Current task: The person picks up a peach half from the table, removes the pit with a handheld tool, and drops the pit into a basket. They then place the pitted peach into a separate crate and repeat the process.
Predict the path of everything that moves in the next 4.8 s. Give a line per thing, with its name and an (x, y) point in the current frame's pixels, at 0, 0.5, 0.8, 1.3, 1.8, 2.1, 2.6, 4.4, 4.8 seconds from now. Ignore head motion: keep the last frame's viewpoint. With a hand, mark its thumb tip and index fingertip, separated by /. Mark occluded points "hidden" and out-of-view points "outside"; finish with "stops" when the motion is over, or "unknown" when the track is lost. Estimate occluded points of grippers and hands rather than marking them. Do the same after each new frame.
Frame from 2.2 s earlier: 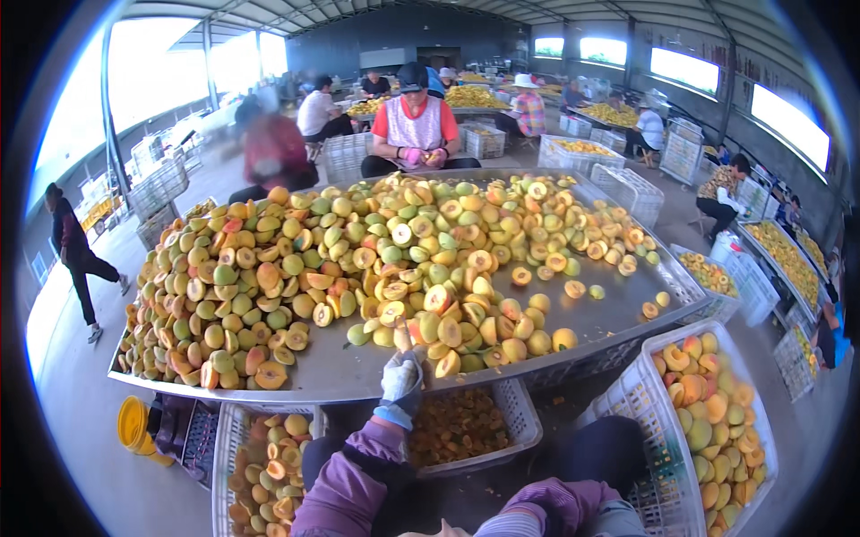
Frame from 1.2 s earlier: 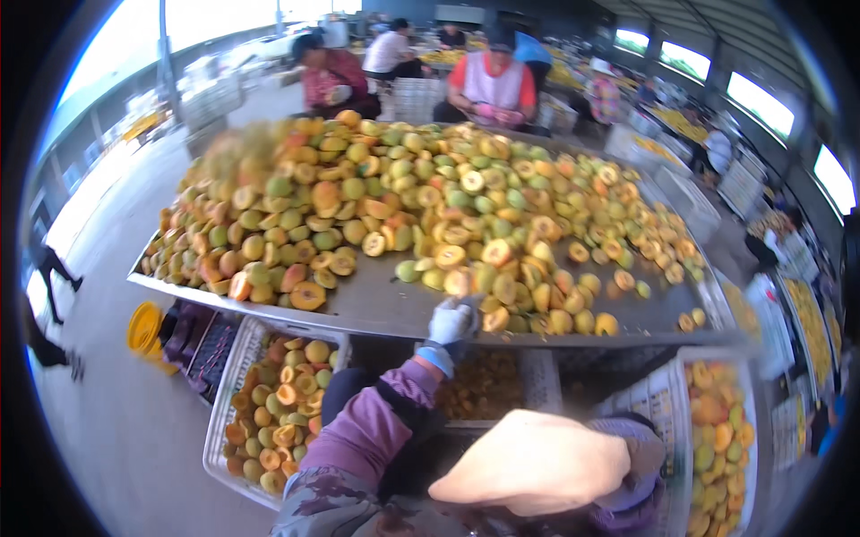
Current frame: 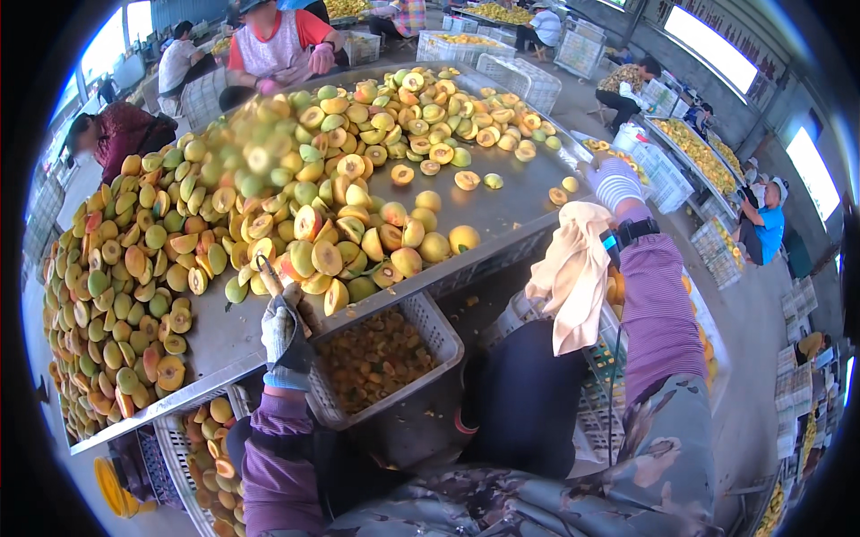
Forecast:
wooden-handled pitting tool: (271, 281) (276, 282) (288, 282) (390, 251) (471, 209) (461, 202) (488, 200) (370, 274) (350, 275)
left hand: (291, 287)/(300, 294) (292, 284)/(302, 296) (306, 287)/(310, 281) (360, 309)/(361, 268) (404, 201)/(398, 185) (382, 219)/(373, 208) (289, 275)/(292, 265) (339, 267)/(327, 245) (341, 266)/(323, 235)
right hand: (579, 161)/(597, 163) (537, 301)/(548, 307) (442, 300)/(445, 292) (384, 245)/(383, 242) (458, 212)/(456, 217) (450, 208)/(444, 213) (476, 202)/(472, 205) (368, 280)/(375, 265) (345, 287)/(358, 274)

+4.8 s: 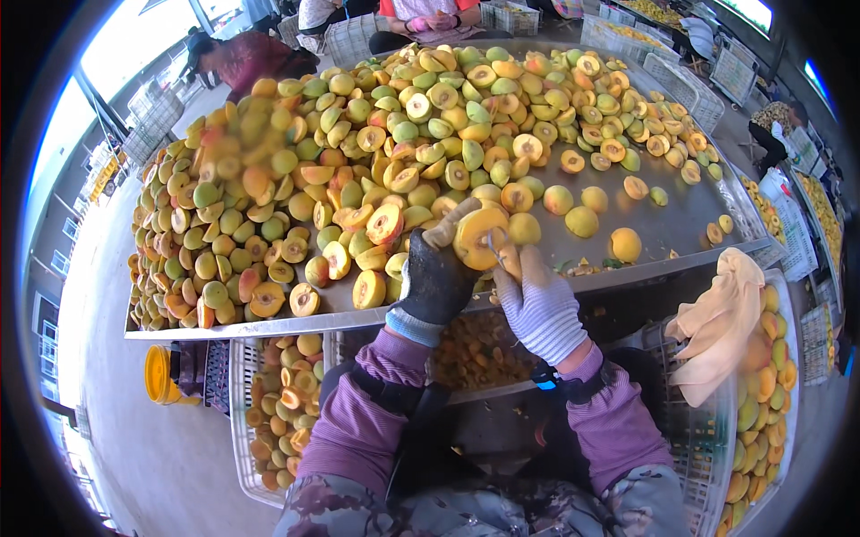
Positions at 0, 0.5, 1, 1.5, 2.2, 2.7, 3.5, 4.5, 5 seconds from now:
wooden-handled pitting tool: (508, 259) (506, 274) (491, 287) (493, 293) (482, 307) (492, 320) (514, 349) (489, 353) (477, 366)
peach half: (481, 238) (485, 251) (478, 258) (488, 260) (482, 272) (502, 279) hidden hidden hidden
peach half: hidden hidden hidden hidden hidden hidden hidden (400, 292) (457, 327)
left hand: (503, 248)/(490, 208) (477, 238)/(474, 215) (445, 223)/(483, 226) (476, 231)/(488, 228) (473, 246)/(482, 238) (493, 255)/(509, 249) (243, 374)/(234, 363) (375, 290)/(389, 261) (469, 335)/(448, 297)
right hand: (499, 270)/(517, 261) (498, 280)/(517, 266) (481, 298)/(494, 277) (477, 307)/(478, 292) (469, 324)/(469, 301) (473, 332)/(478, 309) (506, 349)/(502, 364) (477, 361)/(476, 359) (474, 379)/(490, 365)

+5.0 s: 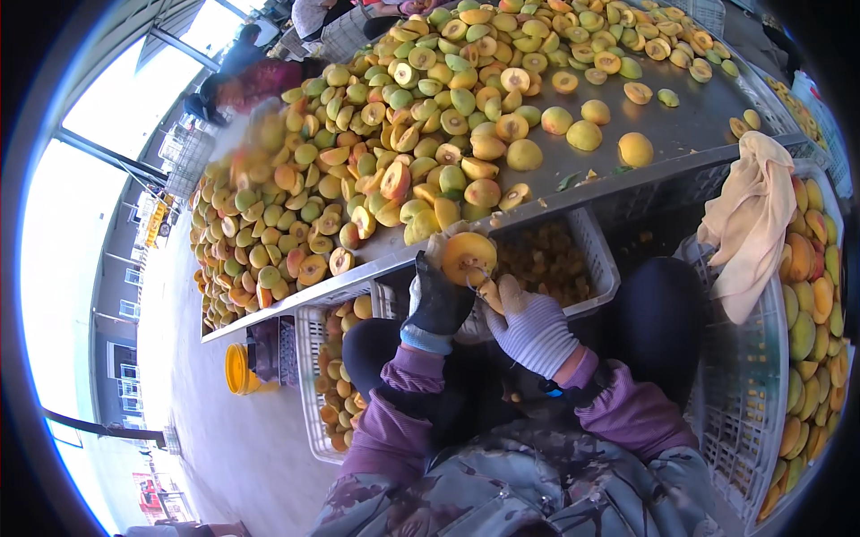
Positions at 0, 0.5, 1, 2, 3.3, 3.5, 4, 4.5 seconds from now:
wooden-handled pitting tool: (490, 293) (499, 285) (494, 296) (498, 312) (522, 280) (522, 279) (496, 287) (501, 288)
peach half: (469, 258) (475, 269) (476, 274) (501, 284) hidden hidden hidden hidden
left hand: (481, 264)/(456, 232) (442, 246)/(469, 233) (440, 249)/(475, 237) (501, 267)/(507, 266) (391, 244)/(378, 222) (426, 224)/(415, 198) (465, 247)/(473, 225) (482, 250)/(482, 228)
right hand: (490, 306)/(502, 290) (498, 294)/(512, 280) (489, 308)/(499, 293) (481, 323)/(480, 315) (506, 287)/(509, 300) (505, 285)/(509, 295) (489, 296)/(500, 282) (496, 301)/(512, 286)

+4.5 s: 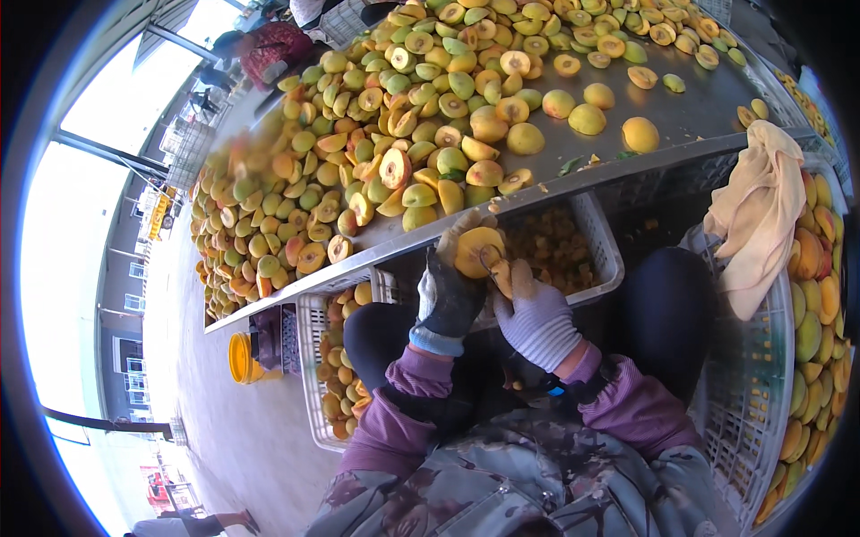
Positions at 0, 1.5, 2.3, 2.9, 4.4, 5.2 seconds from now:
wooden-handled pitting tool: (501, 275) (494, 292) (526, 270) (499, 278) (497, 297) (495, 314)
peach half: hidden hidden hidden (434, 230) (483, 259) (500, 278)
left hand: (479, 236)/(481, 213) (424, 215)/(480, 222) (386, 226)/(375, 196) (455, 239)/(437, 202) (494, 246)/(505, 244) (511, 254)/(509, 274)
right hand: (496, 289)/(512, 273) (481, 322)/(492, 338) (506, 279)/(513, 291) (489, 292)/(503, 271) (487, 316)/(485, 289) (481, 325)/(476, 308)

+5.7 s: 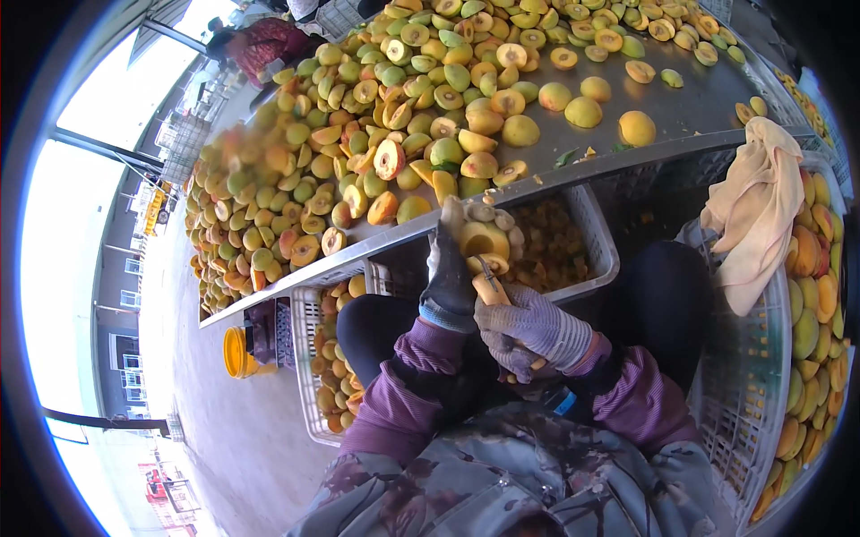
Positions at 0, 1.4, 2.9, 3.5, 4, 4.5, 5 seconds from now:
wooden-handled pitting tool: (490, 290) (515, 271) (492, 279) (491, 291) (490, 303) (490, 303) (513, 270)
peach half: (414, 209) (401, 205) (474, 258) (485, 261) (489, 270) (495, 276) (425, 239)
left hand: (438, 201)/(485, 212) (408, 192)/(405, 177) (429, 221)/(481, 230) (466, 221)/(495, 243) (497, 226)/(498, 256) (495, 249)/(510, 261) (388, 203)/(428, 208)
right hand: (478, 311)/(483, 322) (498, 286)/(500, 289) (487, 296)/(500, 280) (482, 305)/(486, 286) (475, 320)/(467, 301) (474, 327)/(476, 332) (501, 278)/(503, 294)

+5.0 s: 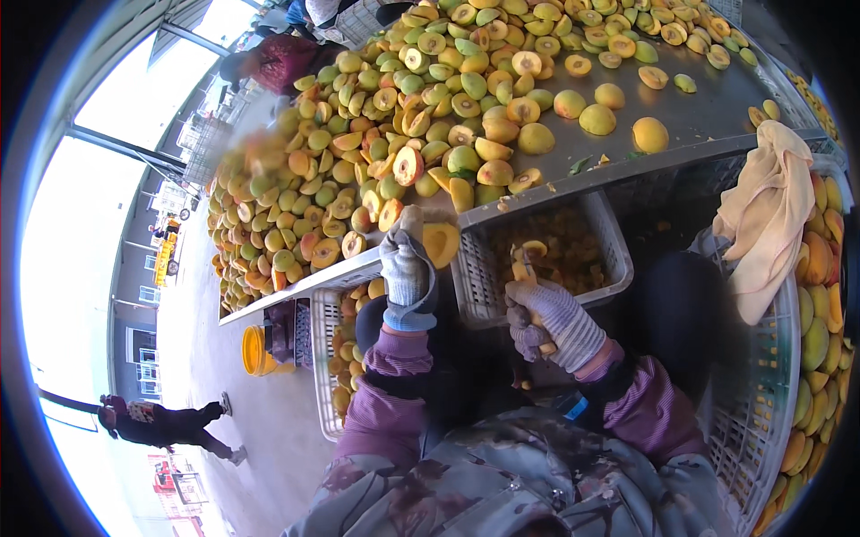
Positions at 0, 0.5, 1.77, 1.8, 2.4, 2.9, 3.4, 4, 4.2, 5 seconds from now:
wooden-handled pitting tool: (524, 275) (517, 279) (518, 270) (515, 272) (503, 283) (501, 295) (499, 307) (497, 309) (497, 310) (537, 256)
peach half: (390, 215) (390, 215) (469, 255) (469, 256) (479, 269) (498, 263) (506, 283) (504, 277) (508, 276) (500, 249)
left hand: (405, 209)/(444, 215) (355, 249)/(352, 240) (453, 233)/(478, 215) (439, 228)/(475, 213) (454, 247)/(487, 229) (483, 238)/(503, 236) (512, 261)/(520, 269) (490, 251)/(512, 263) (473, 242)/(522, 263) (497, 258)/(478, 224)
right hand: (512, 283)/(514, 298) (503, 293)/(507, 305) (508, 282)/(523, 259) (507, 284)/(522, 263) (497, 295)/(509, 275) (487, 321)/(479, 304) (485, 331)/(490, 341) (480, 330)/(484, 337) (481, 331)/(490, 343) (505, 272)/(523, 241)

